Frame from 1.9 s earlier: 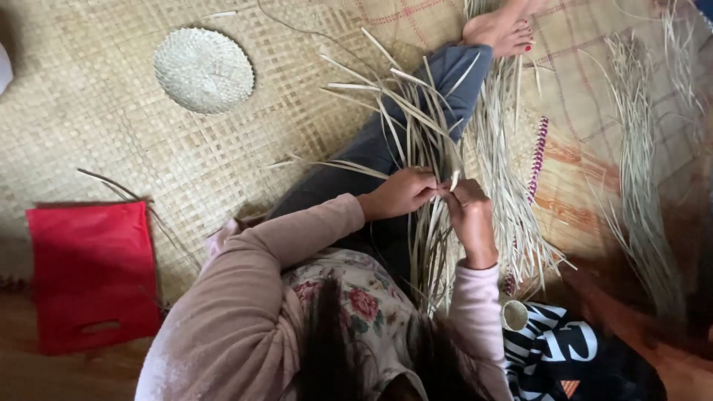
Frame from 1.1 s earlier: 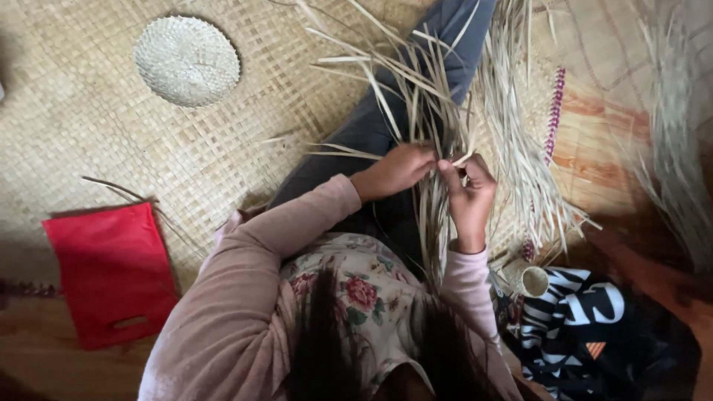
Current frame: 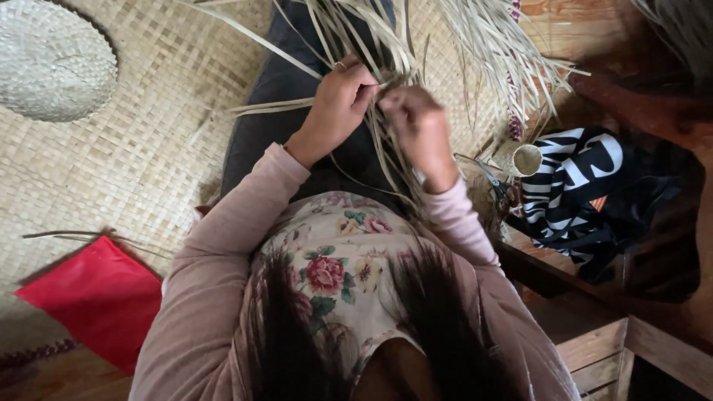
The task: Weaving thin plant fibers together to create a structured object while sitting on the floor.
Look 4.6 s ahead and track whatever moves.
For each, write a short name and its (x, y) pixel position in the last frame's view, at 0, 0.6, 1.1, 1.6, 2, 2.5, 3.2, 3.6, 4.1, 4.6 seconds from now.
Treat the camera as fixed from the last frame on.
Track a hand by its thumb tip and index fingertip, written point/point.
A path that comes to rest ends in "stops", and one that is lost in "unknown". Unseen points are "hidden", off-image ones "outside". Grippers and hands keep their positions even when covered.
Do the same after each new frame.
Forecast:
partly woven bundle of pale fiber strips: (381, 89) (388, 94) (381, 80) (393, 86) (384, 90) (383, 81) (387, 90) (382, 80) (373, 89) (373, 102)
left hand: (372, 92)/(371, 91) (393, 107)/(381, 95) (388, 106)/(374, 109) (379, 94)/(376, 86) (377, 84)/(379, 75) (378, 83)/(374, 72) (379, 94)/(367, 95) (374, 79)/(354, 86) (371, 81)/(350, 92) (361, 103)/(363, 101)
right hand: (387, 102)/(386, 100) (393, 91)/(382, 95) (380, 78)/(396, 82) (393, 101)/(395, 98) (381, 120)/(389, 122) (384, 104)/(398, 88) (647, 47)/(675, 23) (454, 81)/(470, 54) (361, 118)/(382, 89) (380, 103)/(389, 100)

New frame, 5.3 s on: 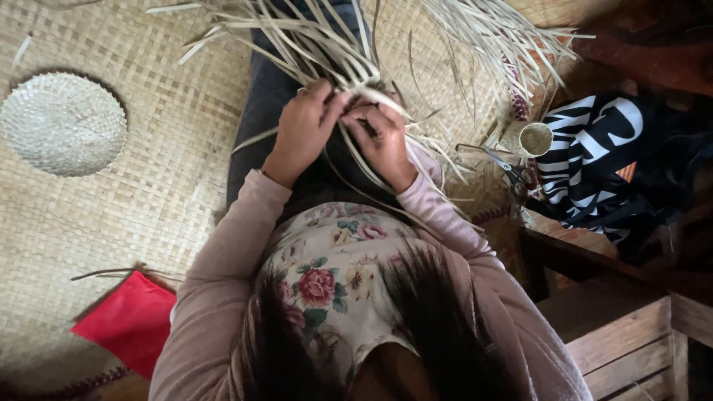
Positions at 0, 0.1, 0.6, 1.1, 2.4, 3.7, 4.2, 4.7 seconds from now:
partly woven bundle of pale fiber strips: (350, 98) (350, 99) (340, 94) (335, 97) (341, 83) (346, 89) stops
left hand: (350, 98)/(330, 106) (350, 98)/(332, 111) (283, 42)/(296, 63) (304, 97)/(296, 60) (349, 57)/(347, 58) (352, 62)/(349, 67) (344, 59)/(344, 68) (353, 68)/(349, 71)
right hand: (342, 116)/(347, 113) (341, 121)/(349, 117) (332, 153)/(386, 85) (343, 159)/(380, 84) (361, 108)/(368, 101) (348, 120)/(343, 122) (365, 110)/(366, 106) (353, 113)/(382, 91)

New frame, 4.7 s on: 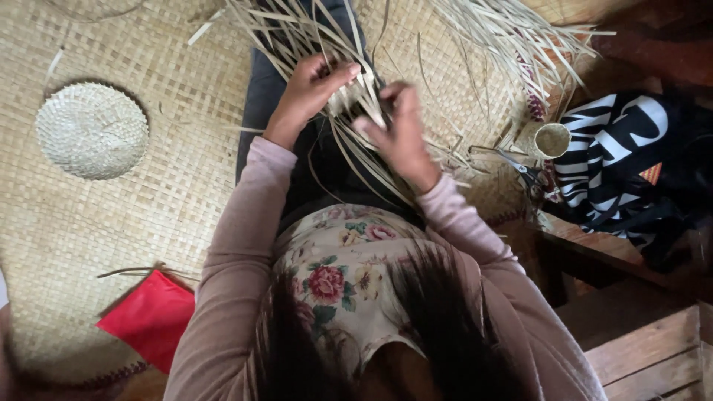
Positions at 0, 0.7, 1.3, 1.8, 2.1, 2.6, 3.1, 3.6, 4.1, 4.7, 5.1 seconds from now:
partly woven bundle of pale fiber strips: (350, 94) (348, 84) (343, 99) (342, 104) (338, 103) (320, 102) (327, 97) (324, 97) stops
left hand: (354, 73)/(351, 77) (251, 63)/(254, 64) (322, 108)/(318, 96) (328, 113)/(327, 102) (336, 109)/(334, 103) (295, 102)/(280, 92) (301, 79)/(296, 52) (283, 27)/(260, 12) (316, 102)/(268, 45) (328, 96)/(269, 48) (334, 96)/(267, 48)
right hand: (354, 117)/(383, 94) (381, 123)/(383, 98) (367, 91)/(373, 73) (359, 93)/(362, 78) (363, 91)/(389, 62) (360, 194)/(376, 135) (352, 197)/(375, 146) (357, 186)/(367, 152) (354, 182)/(368, 144) (351, 185)/(366, 146) (345, 190)/(354, 152)

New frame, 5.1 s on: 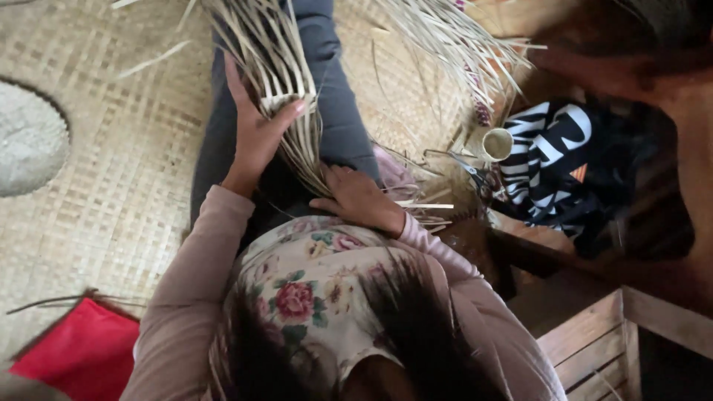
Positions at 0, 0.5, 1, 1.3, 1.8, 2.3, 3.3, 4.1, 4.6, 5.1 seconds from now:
partly woven bundle of pale fiber strips: (287, 106) (297, 101) (297, 101) (297, 101) (297, 101) (297, 101) (297, 101) (297, 101) (297, 101) (311, 99)
single long pale fiber strip: hidden hidden hidden hidden hidden hidden (403, 120) (403, 125) (350, 106) (243, 101)
left hand: (300, 107)/(227, 56) (253, 103)/(201, 77) (245, 117)/(204, 92) (242, 119)/(210, 91) (240, 129)/(200, 107) (372, 155)/(384, 146) (294, 167)/(291, 176) (222, 183)/(228, 186) (148, 161)/(143, 164) (306, 109)/(311, 95)
right hand: (313, 203)/(321, 163) (393, 129)/(386, 127) (400, 109)/(402, 104) (380, 109)/(380, 100) (435, 116)/(434, 116) (421, 145)/(410, 142) (465, 92)/(450, 95) (486, 93)/(469, 87) (482, 69)/(487, 50) (328, 95)/(313, 75)

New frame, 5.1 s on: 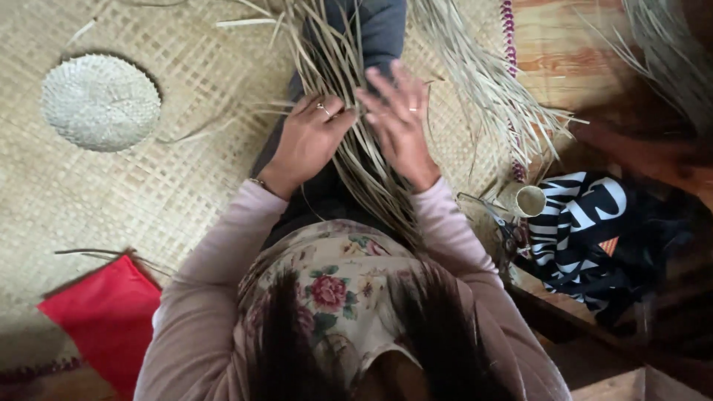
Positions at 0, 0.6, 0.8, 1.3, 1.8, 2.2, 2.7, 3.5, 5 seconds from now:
single long pale fiber strip: (292, 106) (273, 152) (267, 155) (273, 138) (276, 132) (279, 134) (282, 124) (285, 118) (279, 118)
left hand: (346, 121)/(352, 110) (326, 114)/(319, 98) (324, 114)/(323, 106) (331, 117)/(332, 115) (332, 116)/(334, 114) (333, 117)/(336, 115) (341, 117)/(339, 117) (348, 122)/(349, 119) (347, 111)/(335, 122)
right hand: (366, 111)/(356, 92) (350, 108)/(352, 104) (347, 111)/(355, 110) (347, 103)/(349, 98) (341, 127)/(341, 126) (345, 140)/(342, 139) (356, 132)/(355, 124) (370, 81)/(363, 73) (354, 119)/(353, 123)

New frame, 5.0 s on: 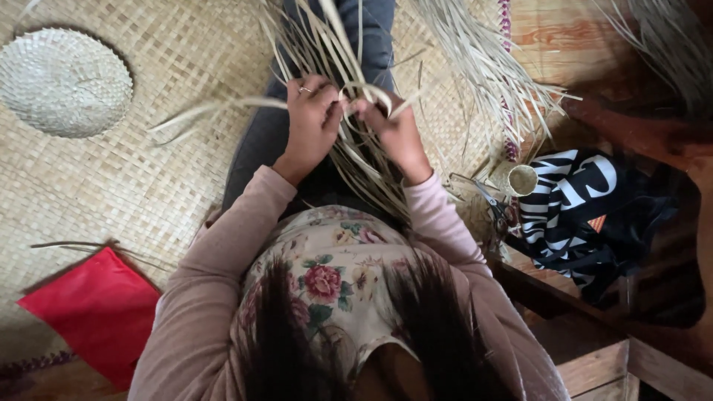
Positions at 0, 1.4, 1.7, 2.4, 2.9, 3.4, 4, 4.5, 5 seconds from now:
single long pale fiber strip: (278, 104) (274, 114) (277, 110) (281, 107) (277, 105) (280, 108) (281, 113) (280, 115) (283, 119)
left hand: (350, 98)/(337, 109) (349, 94)/(341, 106) (354, 98)/(344, 104) (356, 107)/(351, 104) (359, 104)/(352, 92) (353, 104)/(349, 100) (349, 95)/(346, 102) (352, 99)/(344, 105) (355, 103)/(345, 112)
right hand: (357, 107)/(356, 111) (364, 129)/(370, 128) (363, 118)/(371, 115) (369, 88)/(364, 76) (362, 83)/(355, 73) (366, 109)/(361, 103) (391, 166)/(393, 165) (335, 183)/(336, 176) (352, 129)/(360, 108)

